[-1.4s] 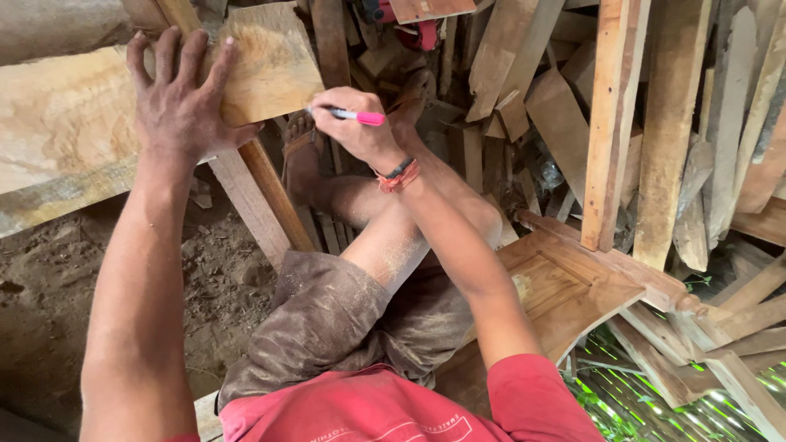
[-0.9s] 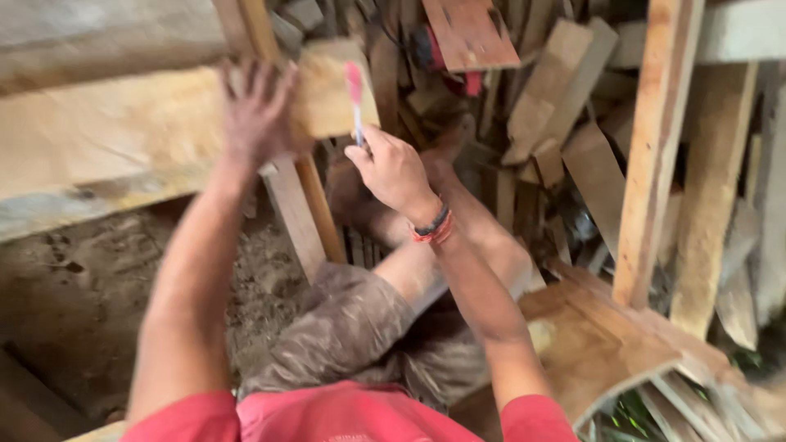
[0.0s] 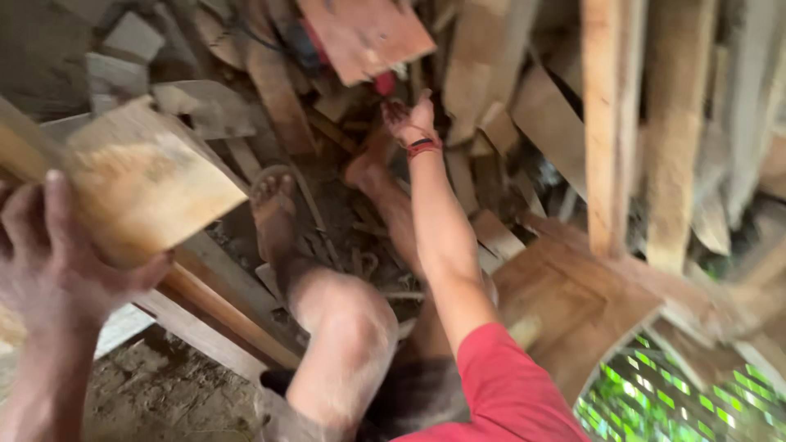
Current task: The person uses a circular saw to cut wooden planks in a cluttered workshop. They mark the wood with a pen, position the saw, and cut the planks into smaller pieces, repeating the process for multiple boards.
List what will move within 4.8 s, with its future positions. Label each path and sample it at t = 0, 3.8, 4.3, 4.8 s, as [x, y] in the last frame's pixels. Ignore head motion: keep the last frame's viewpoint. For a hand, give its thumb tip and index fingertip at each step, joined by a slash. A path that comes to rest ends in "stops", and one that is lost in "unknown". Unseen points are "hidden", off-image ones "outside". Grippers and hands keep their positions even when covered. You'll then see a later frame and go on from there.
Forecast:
long pale wooden plank: [123, 190] hidden hidden outside
red circular saw with board base: [362, 39] [142, 309] [105, 292] [191, 185]
right hand: [429, 70]/[395, 79] [256, 198]/[275, 183] [208, 137]/[233, 139] [305, 14]/[305, 19]

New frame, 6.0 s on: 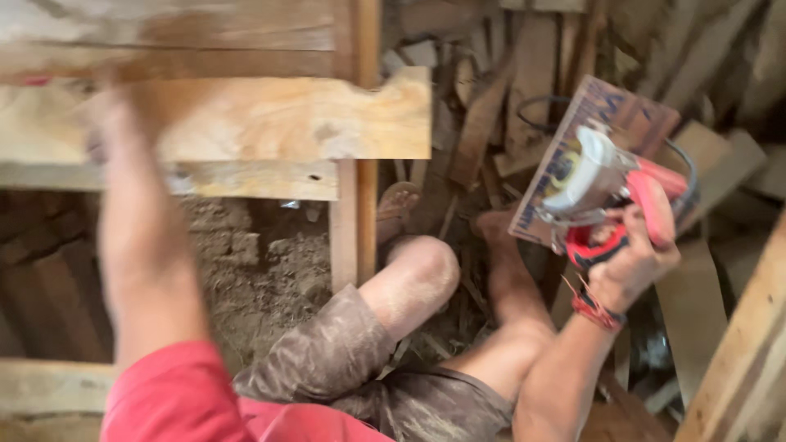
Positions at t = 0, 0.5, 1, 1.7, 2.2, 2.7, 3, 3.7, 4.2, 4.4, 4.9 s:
long pale wooden plank: [184, 120] [169, 148] [229, 113] [324, 59] [335, 90] [336, 64] [335, 66] [352, 37] [370, 98] [395, 71] [421, 30]
red circular saw with board base: [608, 184] [616, 203] [617, 230] [618, 241] [614, 242] [609, 241] [613, 242] [610, 240] [628, 252] [647, 283] [562, 331]
left hand: [78, 58]/[70, 78] [34, 88]/[9, 91] unknown
right hand: [630, 209]/[630, 204] [630, 224]/[633, 219] [628, 242]/[631, 235] [616, 253]/[620, 246] [617, 256]/[623, 249] [616, 250]/[624, 244] [617, 252]/[629, 244] [621, 252]/[654, 246] [643, 263]/[655, 255] [673, 310]/[686, 294] [597, 382]/[605, 361]

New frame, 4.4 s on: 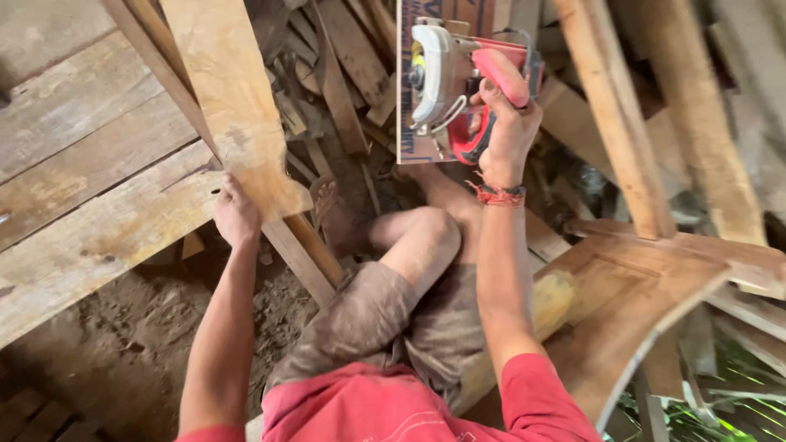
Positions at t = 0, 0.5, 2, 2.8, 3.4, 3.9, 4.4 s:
long pale wooden plank: [227, 80] [221, 36] [229, 53] [242, 79] [240, 92] [232, 94] [246, 118]
red circular saw with board base: [464, 83] [414, 134] [348, 237] [347, 224] [328, 206] [321, 158] [311, 103]
left hand: [231, 179]/[244, 196] [245, 168]/[254, 189] [226, 132]/[237, 158] [227, 130]/[240, 159] [225, 142]/[250, 170] [226, 144]/[253, 173] [234, 150]/[259, 184]
right hand: [487, 86]/[490, 73] [453, 146]/[452, 133] [361, 237]/[360, 230] [360, 220]/[359, 216] [337, 196]/[342, 199] [318, 140]/[330, 155] [300, 75]/[317, 105]

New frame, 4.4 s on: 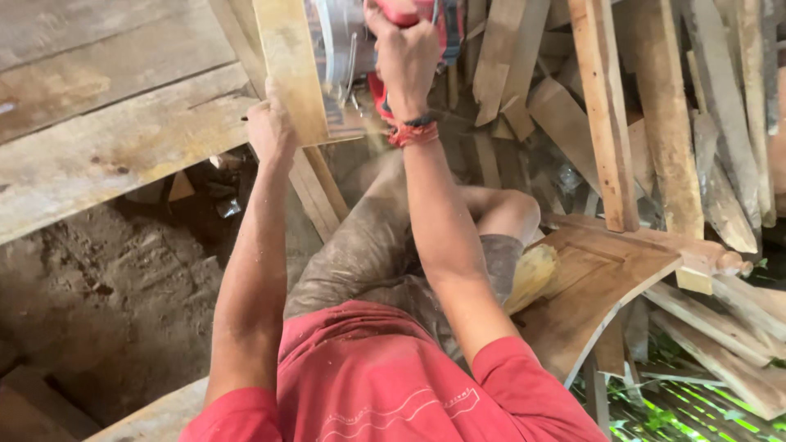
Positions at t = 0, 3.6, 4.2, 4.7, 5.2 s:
long pale wooden plank: [287, 49] [270, 39] [226, 33] outside [164, 13]
red circular saw with board base: [375, 37] hidden hidden outside [370, 23]
left hand: [272, 79]/[286, 122] [250, 204]/[263, 220] [190, 188]/[198, 210] [208, 62]/[124, 33] [196, 90]/[128, 47]

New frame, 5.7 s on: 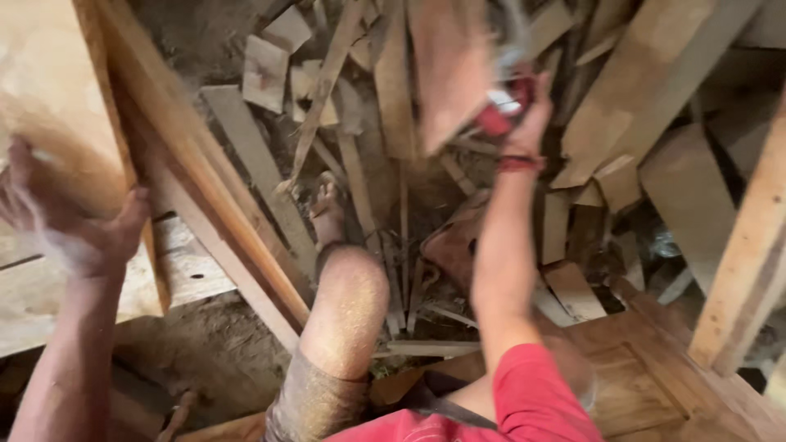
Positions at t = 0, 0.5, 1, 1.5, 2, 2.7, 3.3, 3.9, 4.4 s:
long pale wooden plank: [55, 86] [77, 82] [58, 6] [104, 262] outside [88, 384] [143, 371] [93, 355] [19, 387]
red circular saw with board base: [473, 68] [516, 49] [508, 84] stops
left hand: [137, 191]/[25, 152] [134, 169]/[34, 127] [174, 160]/[32, 83] [216, 258]/[280, 242] outside [124, 379]/[190, 314] [112, 366]/[131, 324] [146, 356]/[152, 336] [13, 367]/[28, 337]
right hand: [549, 63]/[521, 58] [584, 65]/[562, 57] [492, 214]/[480, 211] outside/[313, 414] outside outside/[329, 428] [420, 426]/[421, 392] [388, 302]/[398, 275] [252, 321]/[247, 287]

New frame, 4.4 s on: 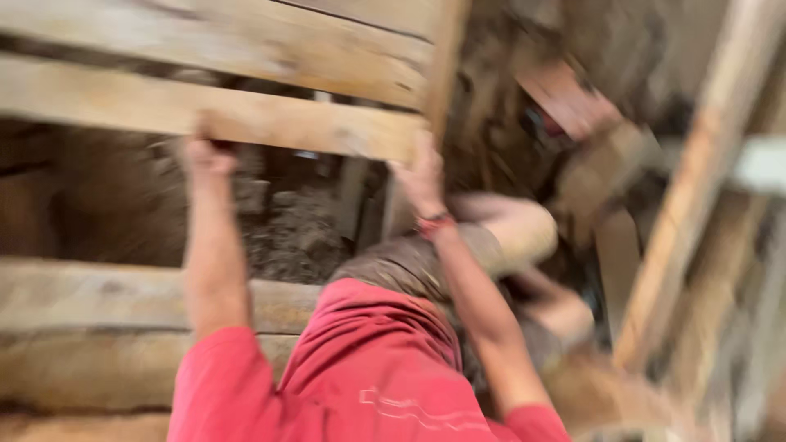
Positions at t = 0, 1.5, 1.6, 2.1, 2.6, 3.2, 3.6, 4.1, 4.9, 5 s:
long pale wooden plank: [190, 108] [252, 118] [256, 121] [180, 99] [271, 118] [247, 114] [333, 52] [312, 16] [303, 58] [343, 80]
left hand: [189, 94]/[202, 87] [189, 89]/[206, 77] [182, 94]/[197, 91] [192, 82]/[197, 85] [206, 89]/[200, 81] [190, 85]/[206, 86] [288, 61]/[269, 73] [388, 103]/[424, 56] [362, 126]/[394, 85] [377, 132]/[400, 87]
right hand: [390, 160]/[412, 129] [412, 176]/[409, 171] [413, 177]/[409, 171] [409, 166]/[409, 164] [401, 172]/[400, 169] [388, 163]/[393, 158] [477, 108]/[484, 97] [493, 131]/[501, 130] [467, 130]/[475, 129] [520, 137]/[514, 143]

